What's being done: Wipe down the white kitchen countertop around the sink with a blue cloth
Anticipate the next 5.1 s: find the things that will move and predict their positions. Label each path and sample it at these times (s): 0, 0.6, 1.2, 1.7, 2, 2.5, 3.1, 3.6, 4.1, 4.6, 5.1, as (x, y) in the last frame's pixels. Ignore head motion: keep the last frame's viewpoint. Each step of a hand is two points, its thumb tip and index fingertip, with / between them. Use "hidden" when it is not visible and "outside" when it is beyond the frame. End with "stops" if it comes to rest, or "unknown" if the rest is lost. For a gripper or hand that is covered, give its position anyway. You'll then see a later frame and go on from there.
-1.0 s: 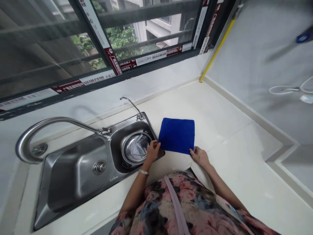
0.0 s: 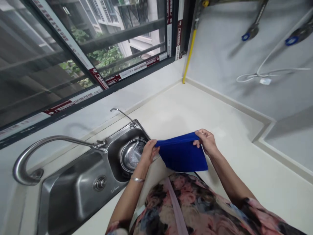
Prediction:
blue cleaning cloth: (181, 153) (175, 131) (171, 132) (169, 132) (167, 132) (169, 157) (185, 133) (188, 133) (209, 131) (216, 111) (177, 98)
left hand: (156, 138)/(155, 140) (159, 131)/(156, 132) (172, 151)/(170, 147) (171, 151)/(172, 151) (165, 149)/(166, 149) (151, 147)/(154, 148) (169, 138)/(170, 140) (154, 121)/(151, 117) (152, 120)/(148, 116) (152, 121)/(148, 117) (151, 123)/(148, 118)
right hand: (195, 129)/(199, 135) (182, 144)/(186, 148) (191, 131)/(189, 126) (191, 135)/(186, 129) (187, 135)/(184, 133) (199, 140)/(198, 137) (201, 152)/(201, 153) (181, 134)/(182, 126) (203, 131)/(206, 124) (208, 106)/(215, 104) (168, 98)/(172, 92)

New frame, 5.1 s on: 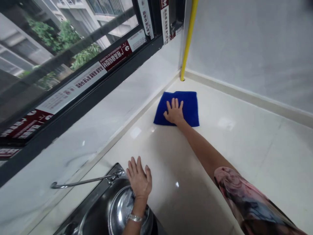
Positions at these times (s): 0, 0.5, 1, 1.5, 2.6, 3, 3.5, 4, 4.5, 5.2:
blue cleaning cloth: (178, 109) (165, 160) (273, 190) (290, 137) (171, 106) (154, 146) (188, 123) (160, 119) (134, 144) (143, 138)
left hand: (145, 167)/(139, 157) (139, 167)/(134, 156) (143, 164)/(135, 155) (144, 164)/(135, 155) (142, 168)/(135, 157) (138, 167)/(134, 157) (140, 167)/(135, 157) (141, 170)/(137, 159) (142, 171)/(139, 162) (145, 172)/(141, 160)
right hand: (164, 112)/(168, 101) (158, 173)/(149, 160) (260, 190)/(255, 171) (268, 121)/(291, 121) (157, 109)/(159, 99) (149, 159)/(140, 149) (176, 125)/(174, 115) (147, 122)/(150, 110) (124, 157)/(116, 154) (132, 148)/(126, 140)

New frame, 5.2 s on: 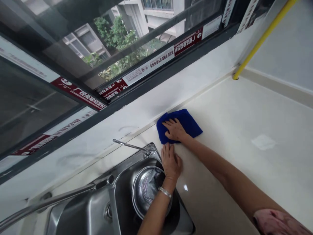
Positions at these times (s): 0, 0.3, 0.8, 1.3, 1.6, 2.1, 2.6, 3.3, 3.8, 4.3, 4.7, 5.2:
blue cleaning cloth: (178, 126) (160, 132) (192, 117) (301, 147) outside outside (211, 192) (213, 130) (208, 140) (277, 218) outside outside
left hand: (174, 156)/(173, 145) (174, 157)/(171, 147) (173, 154)/(171, 144) (174, 151)/(172, 141) (175, 150)/(172, 141) (177, 150)/(173, 140) (176, 150)/(173, 140) (175, 150)/(173, 142) (175, 149)/(171, 140) (178, 147)/(173, 137) stops
right hand: (166, 131)/(161, 123) (151, 140)/(143, 137) (182, 119)/(177, 112) (277, 141)/(280, 128) outside outside/(278, 234) (198, 201)/(190, 181) (202, 131)/(200, 121) (196, 144)/(195, 131) (263, 220)/(257, 197) outside outside

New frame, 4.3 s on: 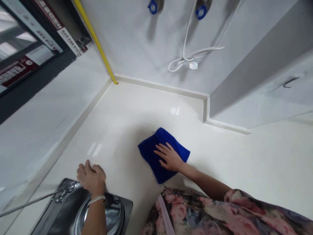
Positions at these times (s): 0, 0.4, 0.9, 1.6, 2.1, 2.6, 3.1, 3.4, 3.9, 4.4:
blue cleaning cloth: (163, 154) (189, 126) (191, 107) (142, 101) (106, 126) (122, 163) (166, 170) (192, 173) (179, 168) (165, 141)
left hand: (94, 165)/(88, 160) (95, 164)/(87, 160) (96, 164)/(87, 160) (95, 169)/(88, 164) (94, 170)/(89, 165) (89, 170)/(84, 165) (93, 166)/(86, 163) (98, 164)/(85, 163) (112, 169)/(100, 167) (112, 169)/(99, 168)
right hand: (160, 161)/(154, 152) (184, 127)/(183, 119) (186, 104)/(189, 99) (131, 103)/(133, 95) (93, 136)/(88, 128) (117, 180)/(105, 178) (165, 178)/(154, 172) (189, 178)/(180, 171) (173, 177)/(163, 169) (157, 143)/(152, 135)

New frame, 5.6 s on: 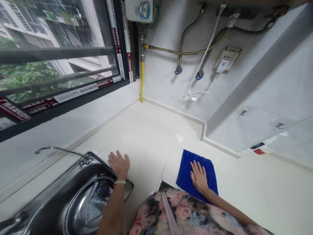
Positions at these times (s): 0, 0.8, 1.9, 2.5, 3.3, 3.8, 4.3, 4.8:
blue cleaning cloth: (197, 175) (161, 162) (165, 129) (186, 131) (193, 159) (205, 172) (232, 176) (239, 200)
right hand: (192, 172)/(192, 162) (154, 166)/(148, 158) (159, 128)/(157, 124) (181, 128)/(182, 124) (189, 156)/(189, 149) (200, 170)/(197, 161) (228, 170)/(229, 164) (235, 194)/(241, 187)

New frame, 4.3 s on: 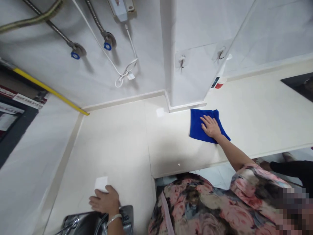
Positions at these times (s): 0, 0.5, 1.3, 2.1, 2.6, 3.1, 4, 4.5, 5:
blue cleaning cloth: (207, 126) (219, 143) (164, 165) (128, 186) (110, 183) (119, 191) (137, 189) (129, 182) (146, 187)
left hand: (109, 188)/(96, 189) (108, 187)/(97, 191) (133, 228)/(122, 224) outside outside outside outside outside outside
right hand: (202, 124)/(201, 118) (214, 141)/(216, 132) (160, 177)/(152, 168) (126, 197)/(116, 199) (104, 196)/(97, 193) (118, 205)/(109, 208) (137, 196)/(130, 201) (126, 191)/(117, 189) (148, 193)/(138, 197)

